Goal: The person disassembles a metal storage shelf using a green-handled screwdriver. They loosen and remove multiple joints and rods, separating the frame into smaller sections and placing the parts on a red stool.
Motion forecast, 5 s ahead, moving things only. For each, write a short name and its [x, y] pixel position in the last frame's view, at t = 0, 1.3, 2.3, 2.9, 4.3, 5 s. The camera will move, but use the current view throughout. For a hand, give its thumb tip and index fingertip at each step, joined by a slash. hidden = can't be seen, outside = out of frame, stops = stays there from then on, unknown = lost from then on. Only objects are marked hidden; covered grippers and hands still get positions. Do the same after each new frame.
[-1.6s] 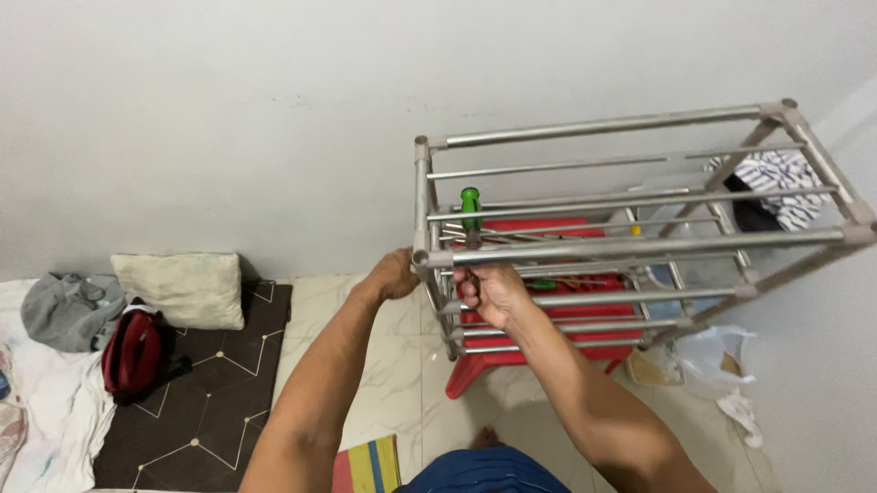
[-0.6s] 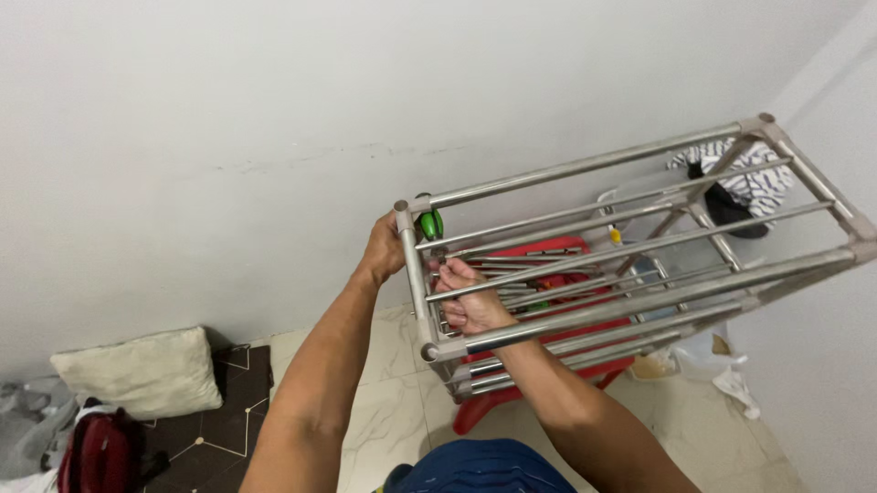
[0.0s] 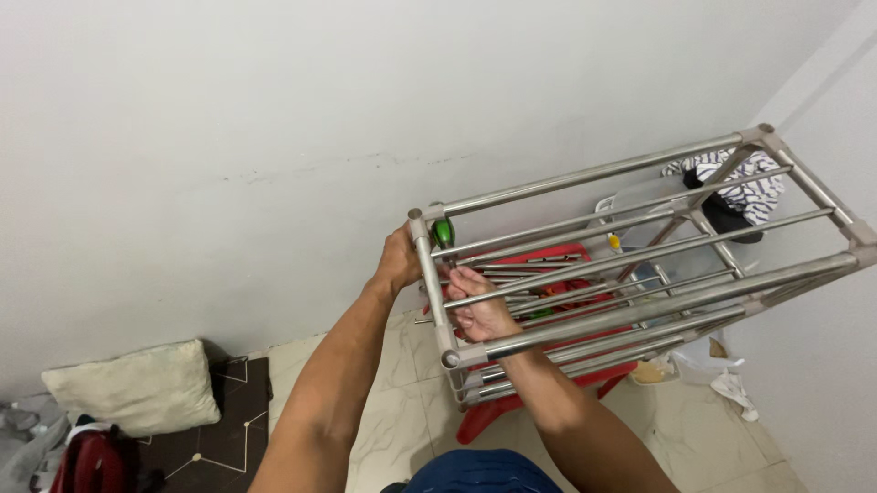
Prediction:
green-handled screwdriver: [445, 244] [451, 249] [457, 263] [429, 228] [432, 226] [432, 239]
left hand: [440, 258]/[426, 238] [430, 245]/[421, 224] [422, 238]/[415, 224] [428, 246]/[415, 224] [424, 257]/[411, 224] [432, 263]/[403, 219]
right hand: [455, 271]/[446, 272] [458, 274]/[446, 273] [458, 275]/[448, 276] [455, 268]/[441, 266] [451, 263]/[464, 281] [454, 269]/[452, 278]

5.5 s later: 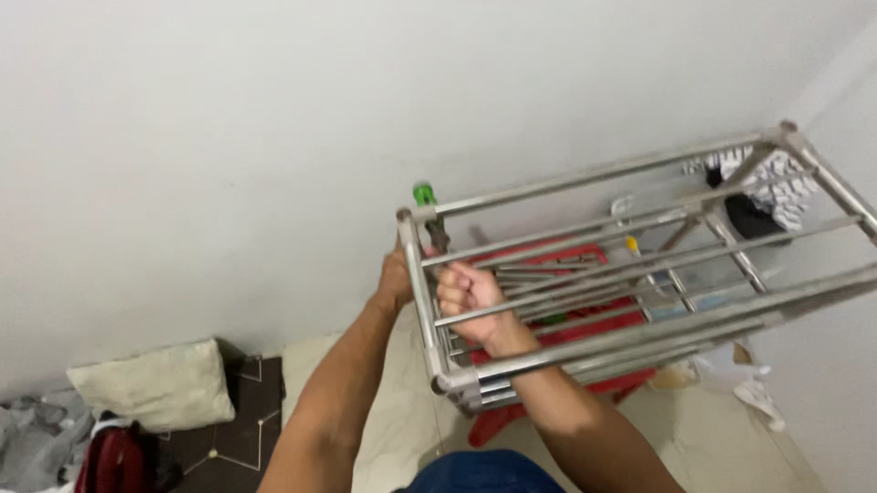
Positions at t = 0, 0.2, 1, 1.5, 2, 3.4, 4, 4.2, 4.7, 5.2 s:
green-handled screwdriver: [433, 223] [445, 223] [461, 239] [459, 243] [461, 249] [482, 319] [482, 328] [468, 318] [516, 305] [672, 272]
metal tube storage shelf: [623, 274] [628, 270] [619, 263] [618, 261] [613, 260] [609, 254] [600, 263] [600, 264] [596, 250] [604, 252]
left hand: [428, 242]/[423, 221] [435, 249]/[436, 236] [414, 226]/[412, 214] [416, 220]/[400, 203] [416, 213]/[395, 208] [453, 320]/[440, 298] [454, 314]/[438, 295] [453, 313]/[440, 295] [468, 338]/[438, 324] [665, 305]/[662, 288]
right hand: [457, 263]/[438, 256] [456, 253]/[437, 246] [472, 267]/[456, 267] [468, 276]/[452, 276] [472, 279]/[457, 282] [490, 346]/[473, 345] [487, 358]/[472, 357] [480, 358]/[463, 358] [518, 334]/[504, 332] [667, 302]/[652, 298]

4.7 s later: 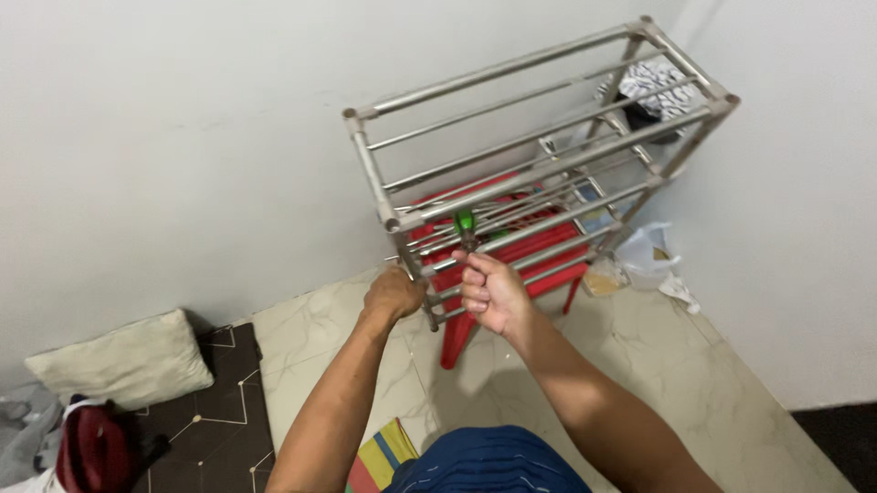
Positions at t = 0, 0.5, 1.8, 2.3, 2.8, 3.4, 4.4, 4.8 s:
green-handled screwdriver: [467, 231] [598, 188] [642, 163] [656, 164] [659, 143] [638, 158] [679, 167] [693, 172]
metal tube storage shelf: [532, 178] [529, 159] [525, 160] [547, 161] [568, 158] [538, 164] [504, 171] [477, 175]
left hand: [430, 274]/[402, 268] [588, 204]/[584, 191] [669, 131]/[655, 115] [681, 131]/[661, 116] [686, 141]/[688, 117] [630, 155]/[620, 148] [616, 144]/[635, 126] [641, 163]/[635, 163]
right hand: [473, 258]/[459, 257] [597, 216]/[584, 213] [653, 185]/[642, 190] [665, 183]/[656, 187] [679, 174]/[660, 179] [658, 188]/[648, 189] [707, 195]/[688, 207] [728, 208]/[709, 219]

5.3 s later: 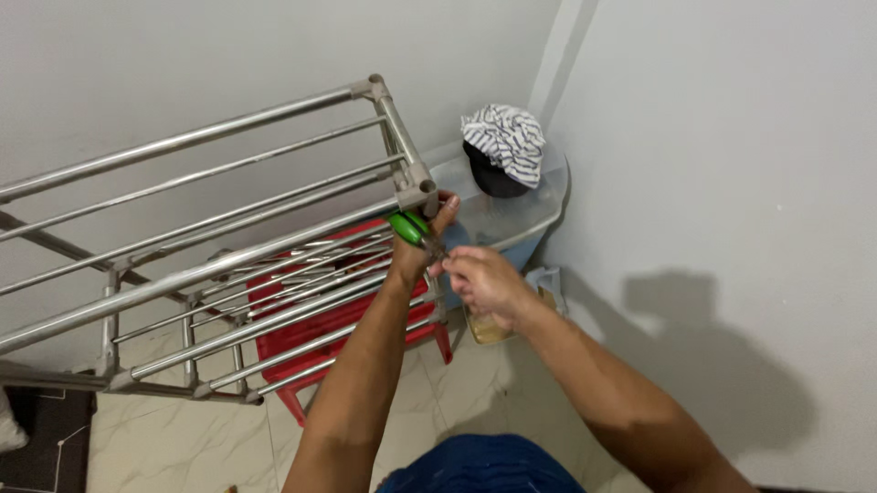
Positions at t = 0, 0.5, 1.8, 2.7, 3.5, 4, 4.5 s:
green-handled screwdriver: [418, 236] [400, 238] [450, 252] [443, 172] [406, 156] [399, 148] [396, 146]
metal tube storage shelf: [226, 246] [193, 255] [217, 245] [234, 275] [267, 273] stops
left hand: [454, 203]/[450, 202] [430, 196]/[427, 208] [448, 220]/[444, 218] [403, 166]/[386, 147] [436, 132]/[427, 120] [434, 124]/[421, 116] [432, 118]/[417, 114]
right hand: [447, 264]/[436, 275] [426, 263]/[422, 274] [488, 285]/[480, 292] [469, 192]/[458, 199] [442, 171]/[430, 185] [427, 170]/[421, 184] [420, 179]/[420, 193]

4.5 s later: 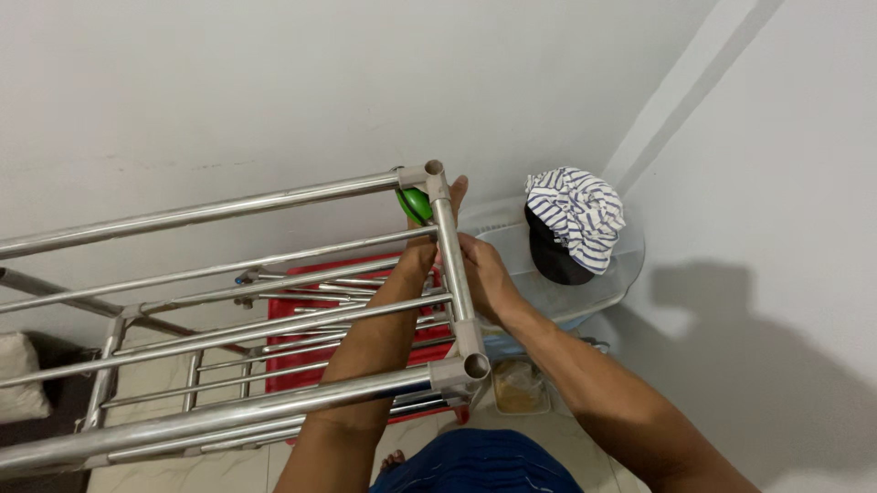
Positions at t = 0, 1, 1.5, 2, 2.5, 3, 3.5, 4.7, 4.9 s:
green-handled screwdriver: [419, 210] [447, 262] [486, 285] [419, 365] [412, 329] [427, 333] [416, 335] [470, 233] [466, 242]
metal tube storage shelf: [258, 322] [230, 330] [185, 345] [152, 356] [167, 363] [183, 373] [169, 365] [242, 419] [266, 453]
left hand: [469, 176]/[454, 166] [426, 276]/[409, 250] [449, 333]/[454, 300] [439, 299]/[438, 281] [446, 286]/[438, 292] [458, 277]/[448, 282] [449, 271]/[446, 285] [410, 279]/[447, 260] [396, 272]/[434, 254]
right hand: [439, 251]/[439, 264] [470, 286]/[464, 303] [506, 333]/[489, 347] [460, 404]/[450, 421] [450, 359]/[442, 377] [458, 372]/[454, 385] [449, 382]/[458, 387] [461, 259]/[439, 270] [459, 271]/[424, 262]

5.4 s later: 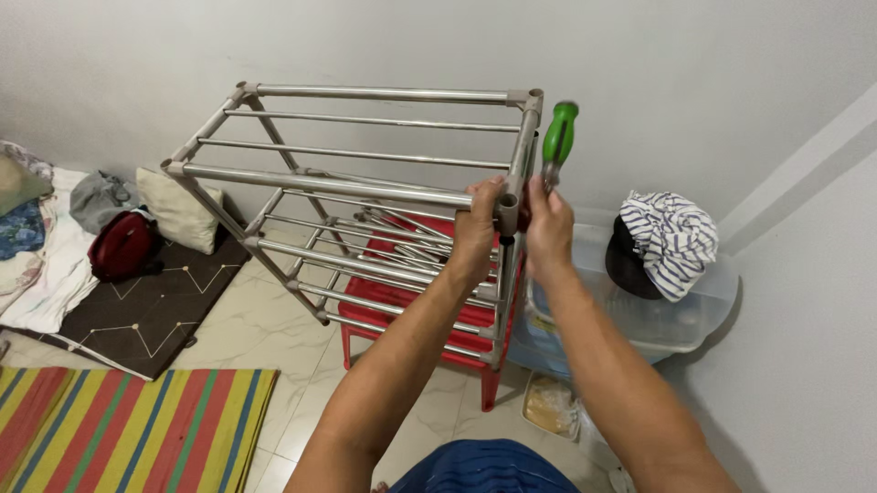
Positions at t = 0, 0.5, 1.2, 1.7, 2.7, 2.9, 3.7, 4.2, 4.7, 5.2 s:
green-handled screwdriver: [555, 149] [582, 149] [568, 149] [582, 119] [335, 187] [320, 196] [313, 218] [332, 186] [340, 179] [354, 177]
metal tube storage shelf: [373, 216] [363, 220] [343, 218] [328, 220] [445, 212] [445, 212] [378, 177] [389, 204] [397, 209] [398, 209]
left hand: [489, 184]/[507, 191] [429, 174]/[440, 186] [401, 174]/[408, 186] [393, 174]/[417, 188] [295, 220]/[269, 217] [291, 217]/[255, 213] [291, 185]/[290, 192] [296, 189]/[299, 181] [304, 202]/[301, 199] [289, 203]/[288, 181]
right hand: [539, 182]/[520, 190] [553, 168]/[538, 179] [549, 173]/[533, 179] [559, 164]/[553, 168] [342, 228]/[347, 226] [327, 227]/[335, 225] [306, 246]/[309, 239] [308, 180]/[320, 197] [313, 183]/[322, 192] [320, 192]/[339, 190]

